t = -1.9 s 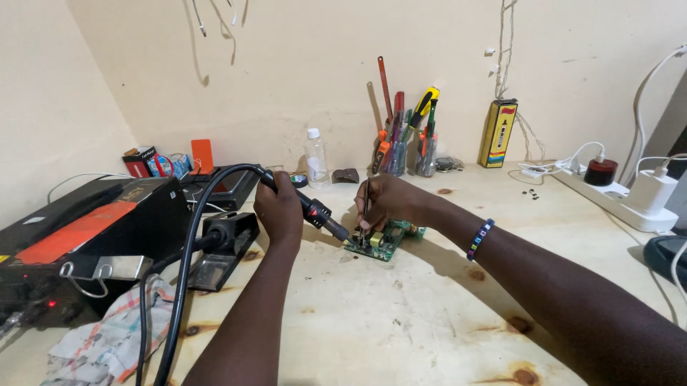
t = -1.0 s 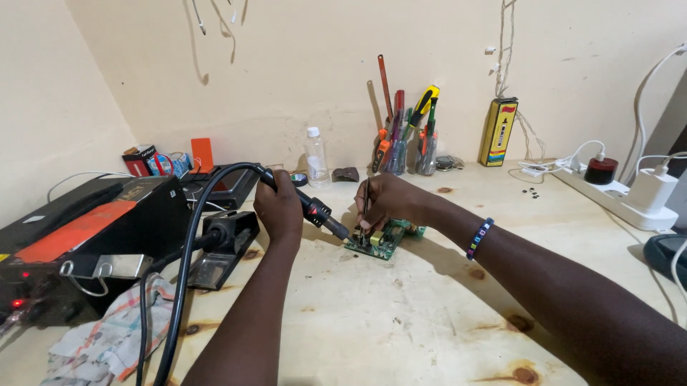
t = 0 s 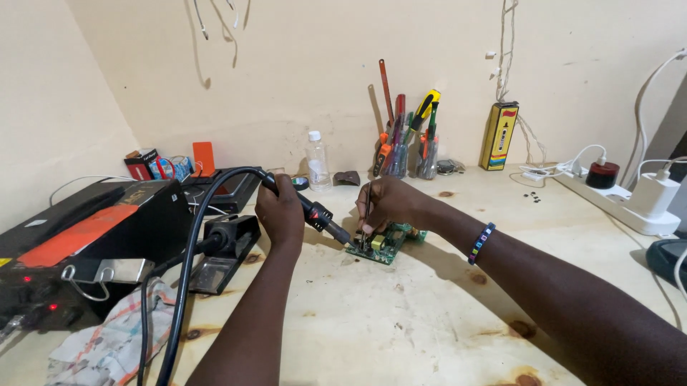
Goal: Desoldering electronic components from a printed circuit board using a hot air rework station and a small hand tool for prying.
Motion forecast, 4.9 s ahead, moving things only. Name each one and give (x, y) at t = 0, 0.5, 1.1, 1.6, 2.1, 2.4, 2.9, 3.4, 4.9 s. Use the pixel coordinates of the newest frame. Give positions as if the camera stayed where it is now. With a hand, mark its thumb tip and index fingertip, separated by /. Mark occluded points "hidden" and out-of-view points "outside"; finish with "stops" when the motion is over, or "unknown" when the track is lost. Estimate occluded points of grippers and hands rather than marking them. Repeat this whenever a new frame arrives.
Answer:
metal tweezers: (367, 213) (369, 211) (368, 209) (369, 203) (369, 202) (370, 201) (369, 198) (372, 195) (377, 190)
right hand: (361, 234)/(359, 215) (362, 234)/(360, 216) (362, 233)/(360, 215) (361, 226)/(360, 209) (362, 221)/(358, 204) (365, 219)/(357, 202) (366, 213)/(359, 194) (365, 207)/(362, 189) (373, 206)/(368, 184)

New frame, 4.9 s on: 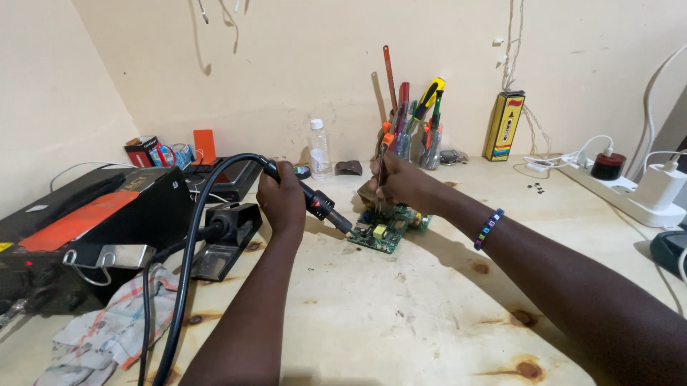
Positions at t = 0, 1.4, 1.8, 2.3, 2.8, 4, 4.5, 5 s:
metal tweezers: (380, 180) (379, 182) (372, 193) (372, 194) (375, 193) (374, 193) (370, 197) (366, 200)
right hand: (376, 196)/(371, 174) (380, 193)/(370, 178) (370, 206)/(360, 195) (370, 208)/(360, 197) (376, 208)/(363, 193) (377, 206)/(363, 191) (370, 210)/(359, 195) (364, 220)/(358, 202)

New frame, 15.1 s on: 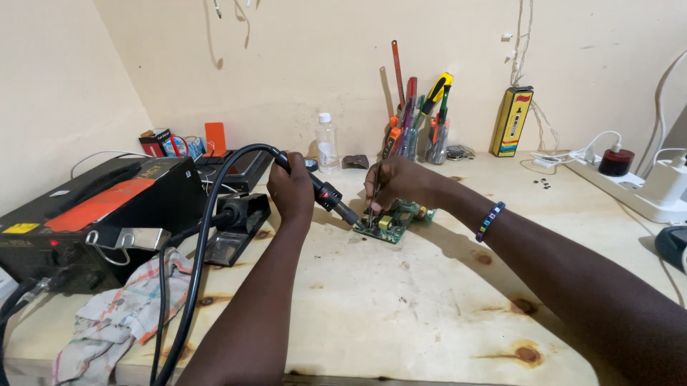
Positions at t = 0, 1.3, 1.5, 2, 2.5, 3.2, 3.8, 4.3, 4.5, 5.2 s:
right hand: (371, 213)/(367, 197) (367, 206)/(364, 195) (366, 207)/(365, 195) (367, 207)/(364, 197) (366, 210)/(363, 199) (368, 211)/(367, 199) (369, 212)/(367, 199) (369, 211)/(367, 199) (369, 208)/(367, 197) (372, 193)/(367, 179)

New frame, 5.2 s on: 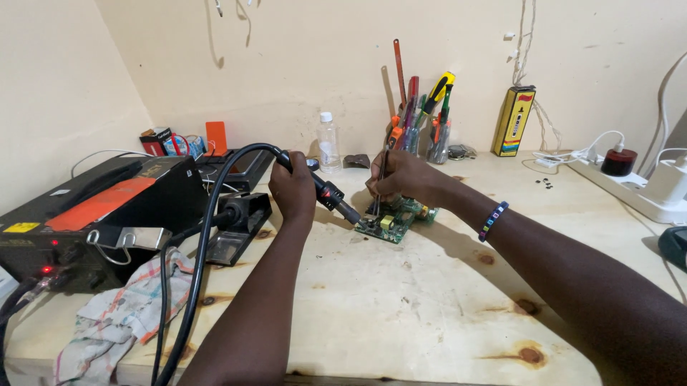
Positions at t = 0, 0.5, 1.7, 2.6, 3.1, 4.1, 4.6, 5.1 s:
right hand: (373, 193)/(368, 178) (382, 189)/(375, 169) (371, 202)/(371, 188) stops

